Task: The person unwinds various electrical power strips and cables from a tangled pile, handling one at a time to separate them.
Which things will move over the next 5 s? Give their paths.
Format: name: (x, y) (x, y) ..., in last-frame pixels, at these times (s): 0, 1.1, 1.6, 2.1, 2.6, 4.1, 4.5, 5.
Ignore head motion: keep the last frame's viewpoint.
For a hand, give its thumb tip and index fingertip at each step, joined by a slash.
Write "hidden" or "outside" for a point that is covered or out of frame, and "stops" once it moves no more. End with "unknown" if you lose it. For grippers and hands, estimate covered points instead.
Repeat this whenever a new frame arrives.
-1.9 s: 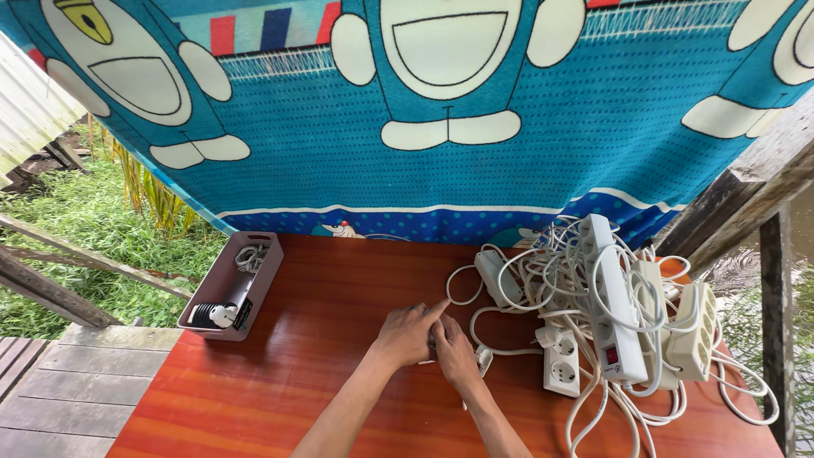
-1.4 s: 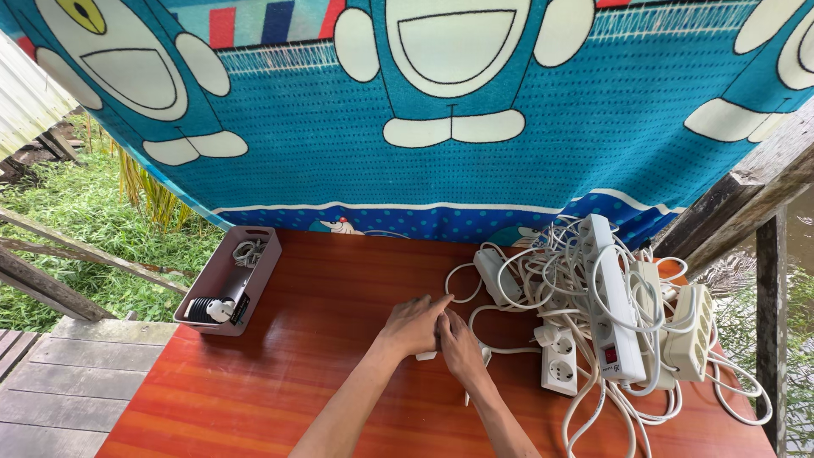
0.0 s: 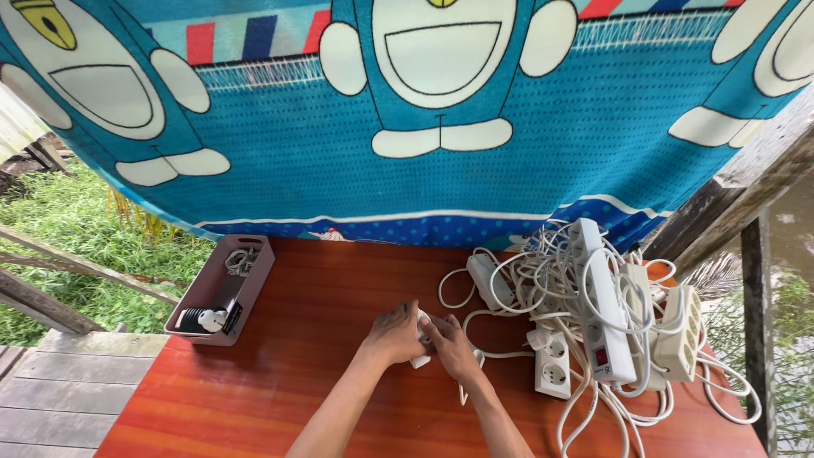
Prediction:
short white power strip with red switch and cord: (422, 341) (429, 361) (425, 357) (430, 355) (420, 362) (424, 354) stops
left hand: (432, 351)/(412, 300) (435, 342)/(449, 302) (441, 377)/(455, 337) (440, 359)/(457, 314) (440, 351)/(452, 320) (424, 298)/(419, 327) (424, 298)/(421, 323) (447, 331)/(436, 329)
right hand: (424, 321)/(421, 319) (442, 328)/(434, 332) (447, 336)/(444, 348) (445, 333)/(439, 330) (441, 338)/(437, 335) (437, 332)/(432, 317) (418, 354)/(432, 320) (423, 352)/(424, 343)

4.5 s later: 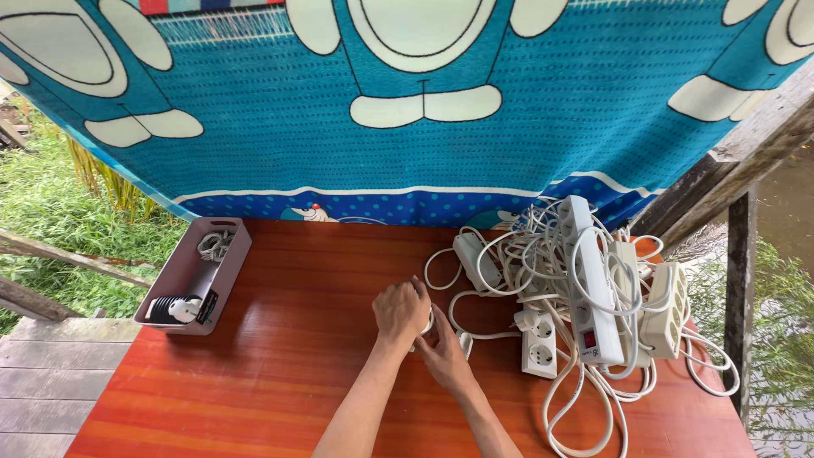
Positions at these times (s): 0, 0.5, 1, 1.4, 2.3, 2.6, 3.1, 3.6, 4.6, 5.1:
short white power strip with red switch and cord: (421, 333) (418, 337) (413, 336) (416, 334) (411, 332) (392, 301) (434, 335) (425, 320) (423, 330) (444, 334)
left hand: (416, 279)/(413, 305) (439, 312)/(428, 311) (428, 297)/(416, 308) (424, 289)/(415, 306) (424, 291)/(415, 304) (405, 257)/(395, 273) (423, 296)/(429, 310) (415, 273)/(419, 266) (412, 273)/(416, 268) (450, 306)/(426, 269)
right hand: (410, 335)/(424, 301) (415, 334)/(417, 324) (419, 333)/(415, 299) (431, 320)/(423, 303) (447, 315)/(441, 305) (444, 314)/(436, 302) (443, 320)/(424, 313) (441, 312)/(438, 308) (444, 337)/(441, 325) (467, 337)/(464, 332)

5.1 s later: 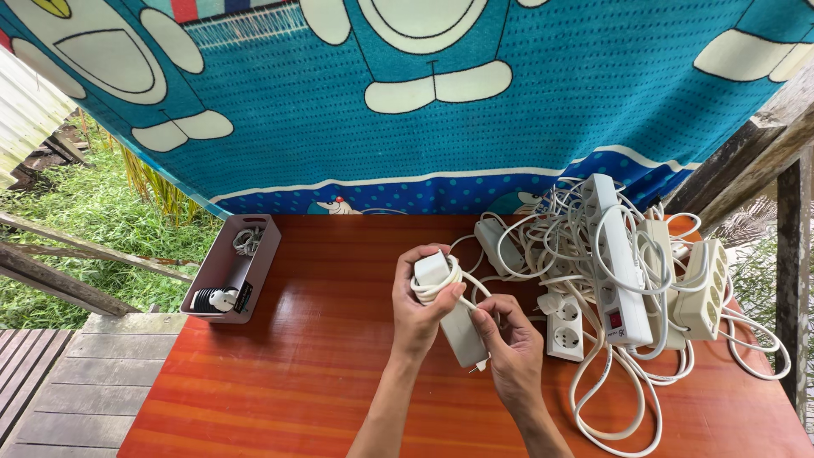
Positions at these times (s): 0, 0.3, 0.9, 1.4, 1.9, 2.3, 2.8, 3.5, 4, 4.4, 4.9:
short white power strip with red switch and cord: (455, 314) (459, 321) (464, 319) (466, 315) (470, 317) (482, 320) (479, 326) (477, 332) (474, 328) (477, 334) (475, 336)
left hand: (460, 285)/(436, 251) (458, 290)/(440, 245) (435, 284)/(438, 240) (461, 296)/(439, 250) (467, 287)/(434, 269) (484, 292)/(450, 283) (459, 289)/(466, 295) (423, 283)/(426, 262) (463, 307)/(443, 269) (451, 314)/(435, 271) (436, 322)/(446, 292)
right hand: (479, 317)/(476, 313) (478, 323)/(477, 321) (480, 313)/(481, 312) (478, 314)/(483, 305) (479, 312)/(481, 297) (466, 318)/(493, 273) (465, 316)/(491, 271) (485, 316)/(495, 275) (474, 335)/(500, 285) (473, 348)/(512, 287) (462, 356)/(515, 297)

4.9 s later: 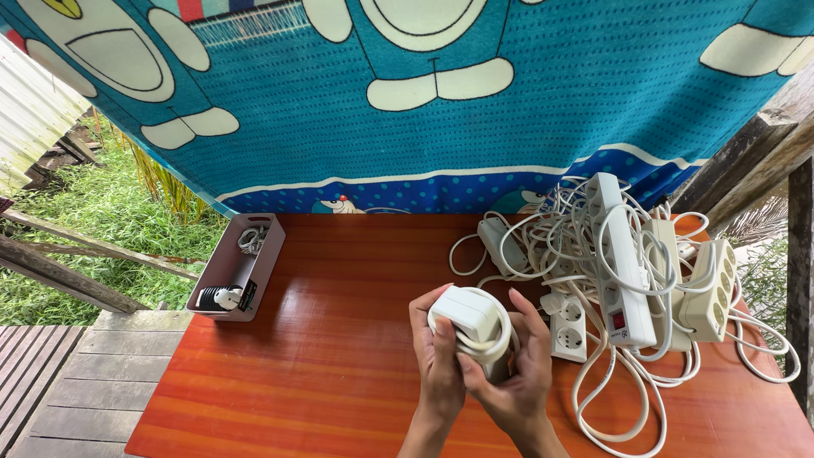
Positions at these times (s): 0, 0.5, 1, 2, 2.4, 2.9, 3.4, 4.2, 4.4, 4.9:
short white power strip with red switch and cord: (477, 335) (470, 309) (467, 301) (466, 307) (463, 302) (463, 309) (455, 310) (459, 319) (451, 312) (451, 306)
left hand: (438, 321)/(448, 291) (433, 281)/(450, 264) (457, 284)/(453, 254) (455, 284)/(439, 252) (450, 278)/(434, 252) (449, 283)/(444, 265) (440, 283)/(444, 246) (468, 308)/(464, 258) (453, 293)/(450, 250) (445, 270)/(447, 248)
right hand: (463, 355)/(517, 296) (478, 299)/(490, 269) (480, 293)/(492, 258) (515, 288)/(509, 272) (495, 285)/(493, 264) (494, 294)/(502, 262) (496, 288)/(482, 268) (499, 327)/(465, 278) (487, 305)/(469, 285) (487, 277)/(480, 271)

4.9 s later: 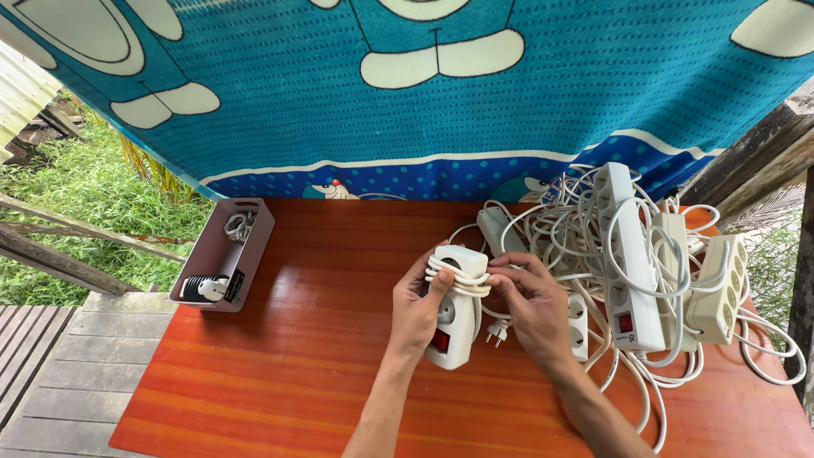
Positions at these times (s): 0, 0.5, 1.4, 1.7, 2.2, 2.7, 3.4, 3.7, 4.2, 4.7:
short white power strip with red switch and cord: (454, 308) (452, 307) (454, 310) (450, 309) (454, 305) (447, 308) (436, 297) stops
left hand: (449, 271)/(451, 245) (453, 270)/(443, 243) (441, 267)/(447, 249) (432, 269)/(435, 250) (484, 288)/(437, 247) (473, 286)/(435, 247) (462, 289)/(417, 268) (458, 296)/(419, 265) stops
right hand: (493, 277)/(485, 270) (490, 281)/(480, 276) (481, 295)/(478, 267) (477, 288)/(473, 267) (479, 288)/(475, 269) (473, 294)/(472, 307) (442, 301)/(450, 283) (441, 300)/(449, 290) (431, 300)/(446, 264) (432, 304)/(455, 265)

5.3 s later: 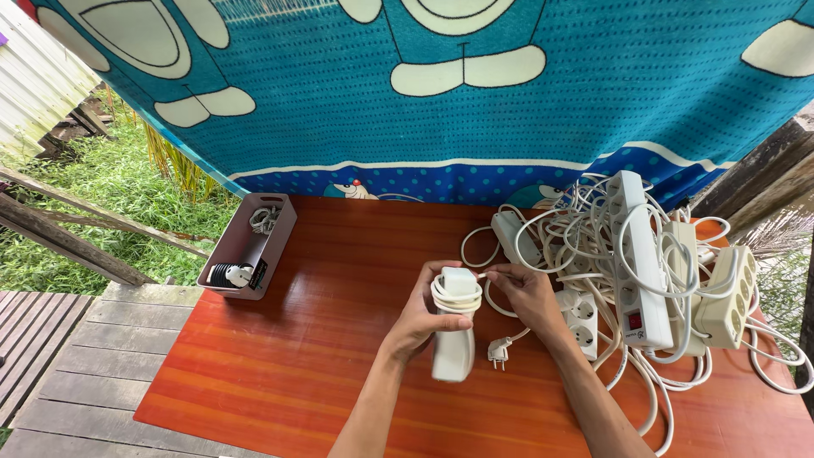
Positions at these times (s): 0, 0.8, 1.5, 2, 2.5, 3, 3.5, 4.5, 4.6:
short white power strip with red switch and cord: (455, 323) (440, 328) (443, 281) (463, 313) (423, 301) (433, 297) (438, 307) (468, 334) (466, 329)
left hand: (467, 325)/(458, 267) (469, 334)/(424, 252) (467, 274)/(442, 231) (486, 324)/(447, 228) (447, 298)/(428, 250) (458, 291)/(438, 244) (456, 291)/(419, 220) (497, 349)/(489, 298) (494, 343)/(484, 285)
right hand: (492, 274)/(490, 271) (520, 241)/(513, 240) (450, 315)/(455, 295) (492, 245)/(485, 251) (552, 256)/(540, 251) (462, 290)/(445, 260) (448, 324)/(454, 246) (483, 279)/(475, 264) (483, 279)/(476, 249)

